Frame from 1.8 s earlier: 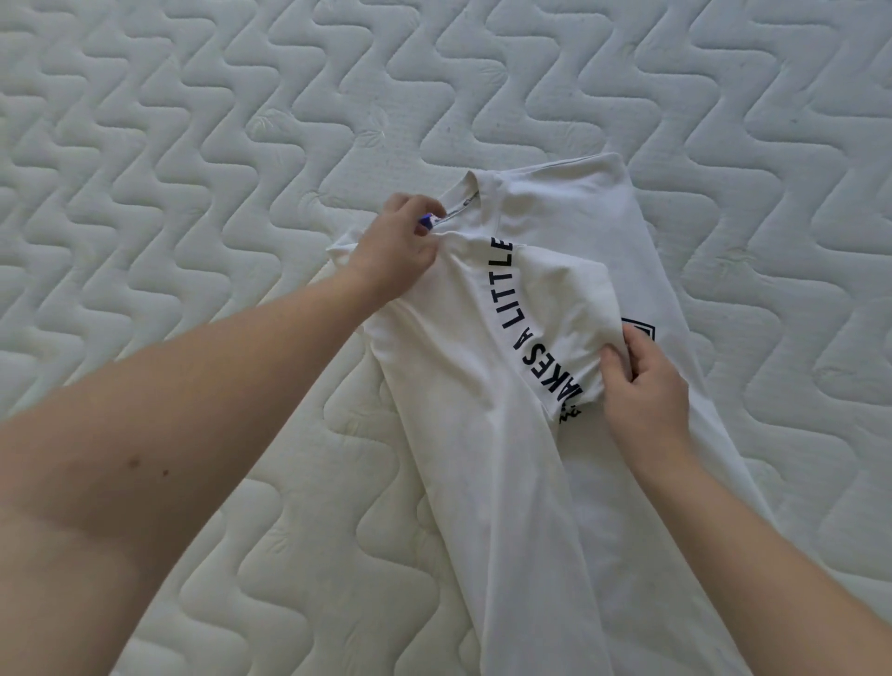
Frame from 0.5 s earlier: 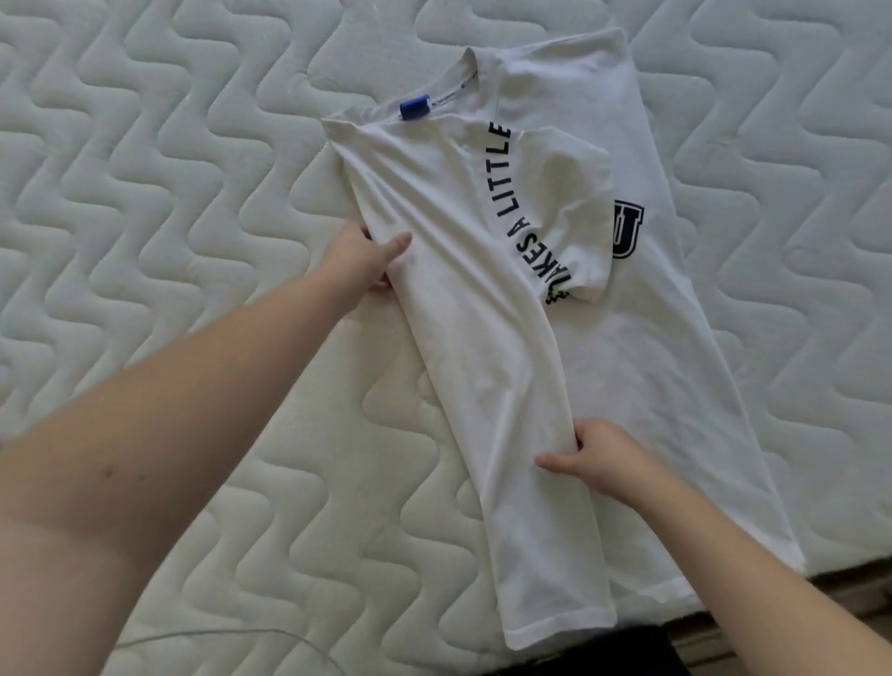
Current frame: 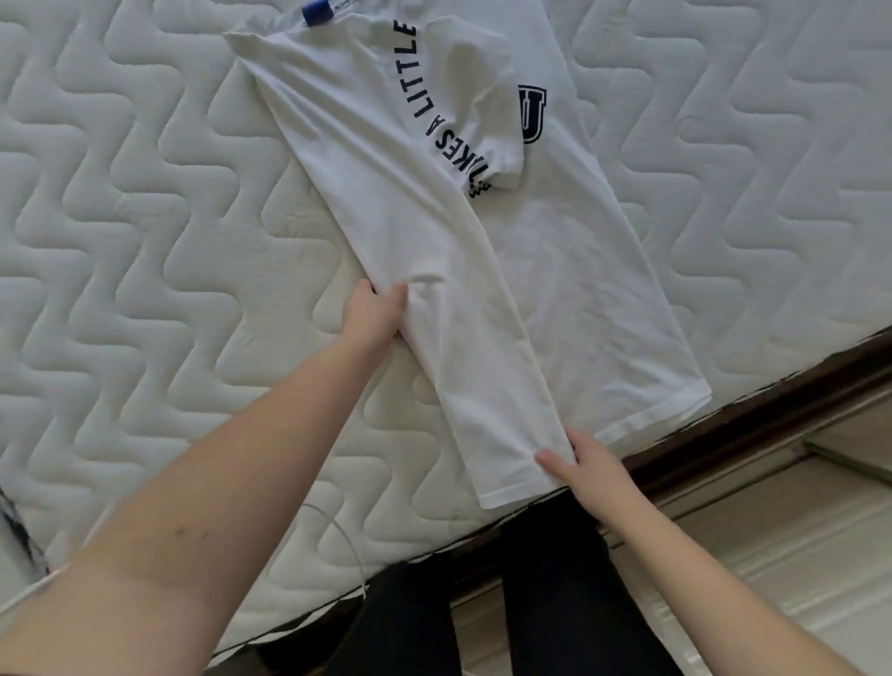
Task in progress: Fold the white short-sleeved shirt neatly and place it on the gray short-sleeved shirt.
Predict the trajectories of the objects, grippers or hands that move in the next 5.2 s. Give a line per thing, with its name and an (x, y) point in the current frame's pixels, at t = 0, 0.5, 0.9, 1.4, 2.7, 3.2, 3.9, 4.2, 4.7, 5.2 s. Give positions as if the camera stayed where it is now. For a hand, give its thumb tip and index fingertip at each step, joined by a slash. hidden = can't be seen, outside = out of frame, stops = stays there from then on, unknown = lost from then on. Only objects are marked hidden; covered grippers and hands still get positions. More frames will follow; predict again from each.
white short-sleeved shirt with black lettering: (491, 223) (486, 234) (487, 239) (496, 243) (477, 231) (480, 194) (470, 191) (467, 195) (463, 202) (470, 209)
left hand: (407, 284)/(394, 289) (424, 328)/(405, 341) (479, 310)/(525, 289) (447, 310)/(458, 312) (381, 178)/(384, 177) (357, 87)/(363, 102) (320, 64)/(321, 75) (288, 94)/(274, 125) (248, 138)/(243, 143) (274, 104)/(263, 117)
right hand: (536, 453)/(537, 436) (583, 449)/(585, 449) (589, 437)/(596, 424) (564, 492)/(553, 464) (477, 204)/(492, 195) (427, 166)/(425, 139) (387, 229)/(359, 188) (380, 247)/(364, 215) (365, 258)/(346, 228) (386, 314)/(402, 284)

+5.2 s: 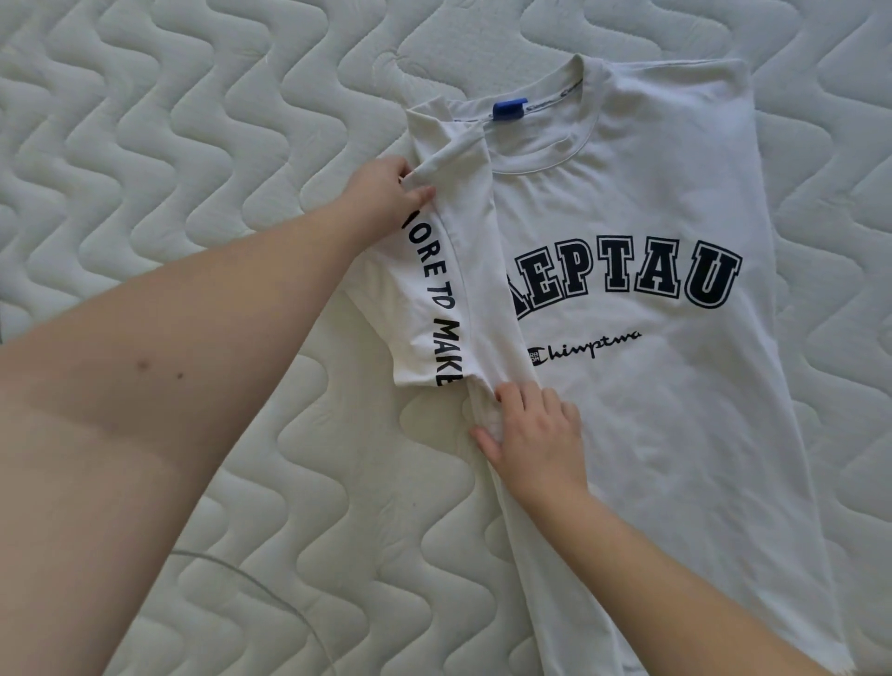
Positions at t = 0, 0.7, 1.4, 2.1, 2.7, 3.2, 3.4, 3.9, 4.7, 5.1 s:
white short-sleeved shirt with black lettering: (613, 355) (604, 357) (605, 347) (597, 342) (612, 357) (614, 365) (615, 369) (609, 367) (616, 371) (620, 385)
left hand: (431, 185)/(413, 192) (424, 183)/(411, 190) (471, 173)/(438, 172) (461, 131)/(451, 133) (470, 389)/(482, 361) (387, 352)/(414, 346) (385, 362)/(409, 342) (465, 389)/(479, 357) (558, 369)/(509, 407) (527, 413)/(523, 437)
right hand: (479, 434)/(508, 408) (495, 465)/(515, 486) (491, 297)/(516, 296) (504, 239)/(524, 293) (523, 416)/(543, 413) (523, 556)/(540, 547) (535, 579)/(547, 584) (576, 581)/(608, 563) (574, 647)/(581, 619) (540, 675)/(559, 596)

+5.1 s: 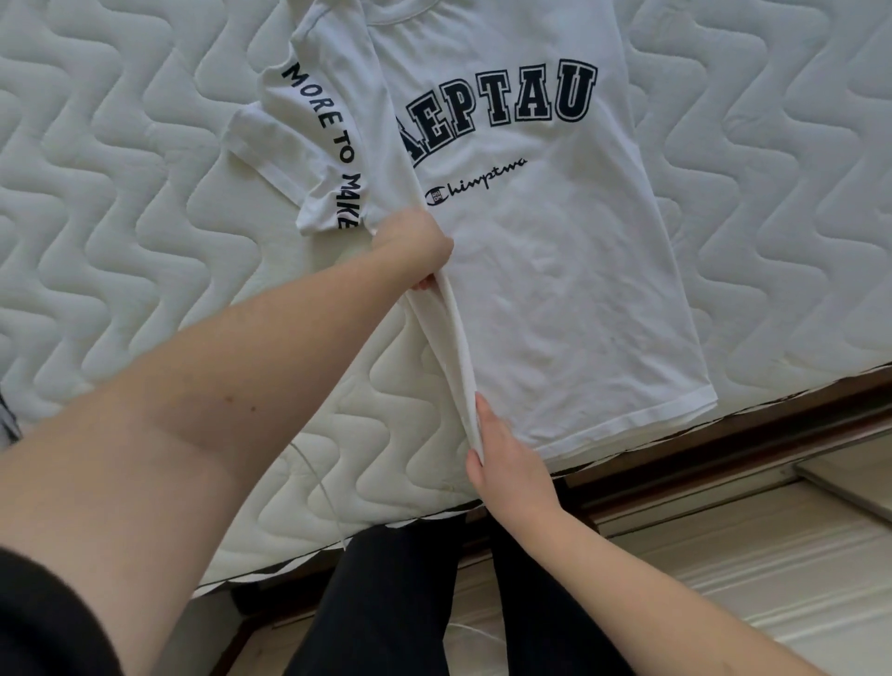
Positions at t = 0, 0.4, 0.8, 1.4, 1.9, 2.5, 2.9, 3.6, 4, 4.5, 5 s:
white short-sleeved shirt with black lettering: (505, 202) (492, 206) (489, 206) (484, 209) (474, 201) (470, 188) (460, 182) (458, 180) (456, 182) (466, 190) (472, 192)
left hand: (433, 244)/(432, 265) (378, 250)/(386, 254) (411, 278)/(402, 277) (361, 265)/(353, 289) (292, 130)/(300, 136) (283, 138)/(224, 141) (258, 111)/(225, 87) (300, 115)/(284, 70) (344, 158)/(336, 156) (346, 211)/(341, 210) (341, 242)/(344, 243)
right hand: (471, 445)/(481, 388) (436, 469)/(423, 408) (435, 466)/(417, 408) (420, 402)/(420, 396) (378, 117)/(377, 102) (325, 7)/(339, 21) outside outside outside/(280, 3) (251, 54)/(249, 46) (279, 103)/(288, 112)

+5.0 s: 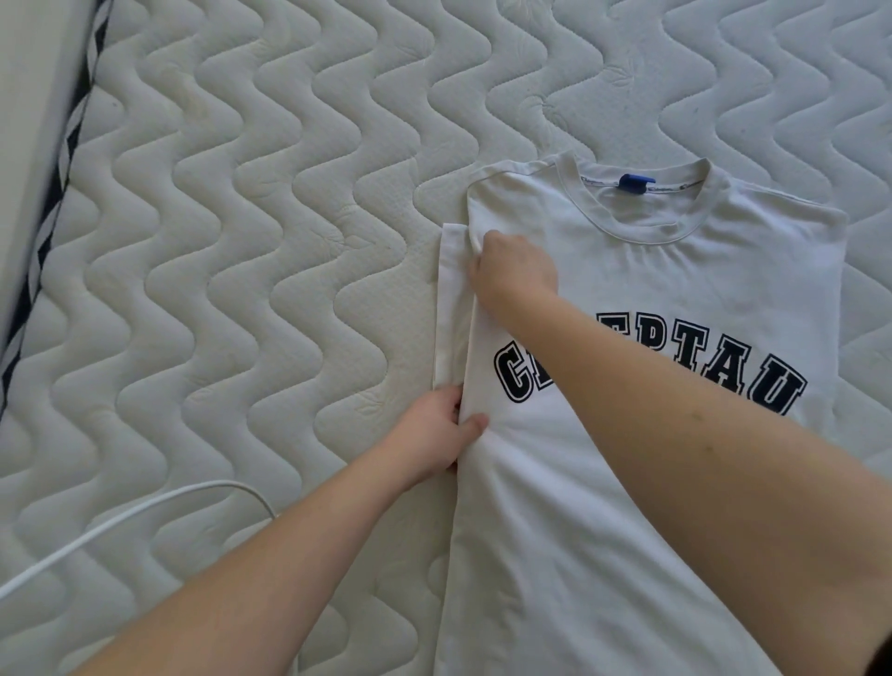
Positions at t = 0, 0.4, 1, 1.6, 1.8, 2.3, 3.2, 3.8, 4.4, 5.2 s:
white short-sleeved shirt with black lettering: (641, 432) (617, 429) (609, 425) (595, 431) (593, 430) (595, 435) (603, 457) (592, 453) (613, 472) (639, 464)
left hand: (484, 412)/(478, 406) (454, 407)/(451, 408) (453, 437)/(452, 432) (453, 586)/(436, 574) (449, 665)/(438, 644) outside (405, 672)/outside outside (692, 421)/(719, 393) (756, 308)/(759, 292)
right hand: (489, 251)/(490, 260) (462, 231)/(469, 250) (472, 278)/(454, 247) (708, 584)/(750, 548) (737, 662)/(776, 657) outside outside outside (777, 468)/(781, 450) (770, 421)/(783, 430)

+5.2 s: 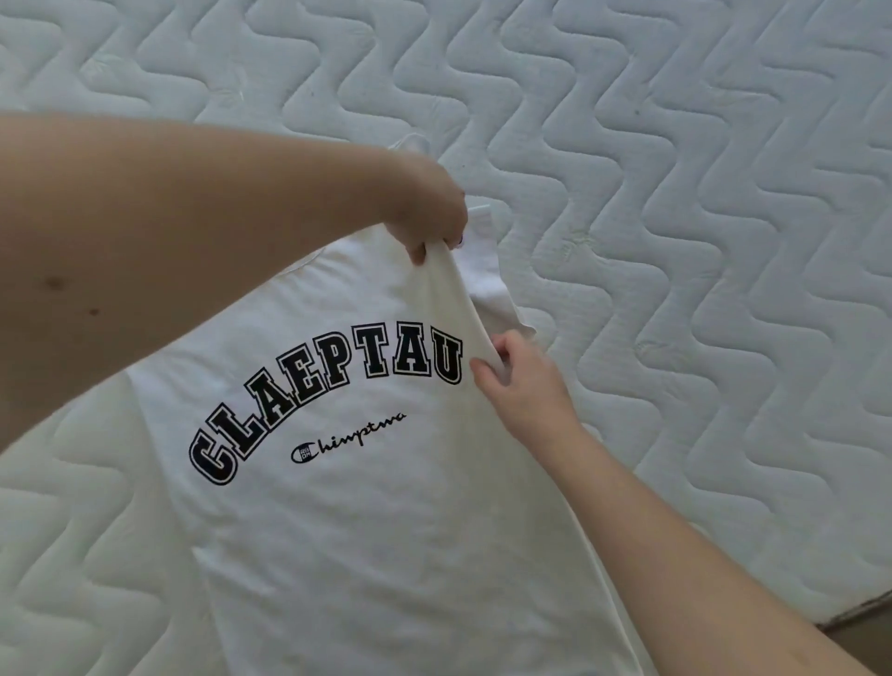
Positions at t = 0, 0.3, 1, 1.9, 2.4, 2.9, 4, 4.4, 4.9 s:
white short-sleeved shirt with black lettering: (369, 460) (360, 460) (362, 453) (358, 441) (369, 451) (367, 467) (362, 463) (344, 474) (308, 525)
left hand: (424, 261)/(427, 243) (381, 257)/(390, 251) (428, 222)/(435, 211) (456, 365)/(474, 318) (307, 483)/(309, 426) (213, 514)/(177, 506) (208, 480)/(224, 477) (180, 497)/(208, 481) (92, 525)/(137, 512)
right hand: (472, 360)/(486, 362) (445, 374)/(437, 367) (499, 341)/(499, 349) (535, 460)/(558, 478) (566, 581)/(577, 589) (569, 545)/(586, 516) (461, 372)/(460, 364) (445, 400)/(445, 385) (456, 402)/(448, 400)

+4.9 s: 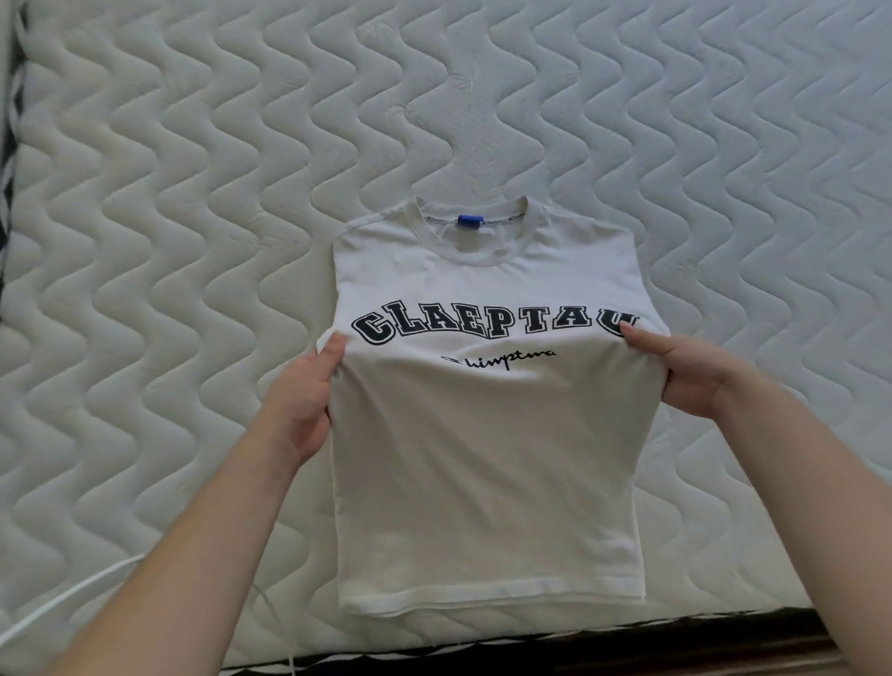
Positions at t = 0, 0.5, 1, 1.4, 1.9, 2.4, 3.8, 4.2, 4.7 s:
white short-sleeved shirt with black lettering: (492, 383) (482, 235) (438, 13) (438, 302) (441, 380) (442, 385) (438, 370) (440, 368) (435, 360)
left hand: (343, 336)/(366, 340) (269, 70)/(271, 83) outside (281, 352)/(293, 383) (295, 460)/(283, 460) (310, 358)/(288, 361) (321, 265)/(316, 255) (379, 242)/(377, 233) (367, 269)/(345, 261)
right hand: (616, 333)/(599, 335) (684, 101)/(667, 109) outside/(636, 6) (557, 363)/(560, 356) (564, 443)/(568, 442) (567, 326)/(585, 323) (538, 256)/(537, 248) (499, 241)/(500, 237) (513, 266)/(531, 270)

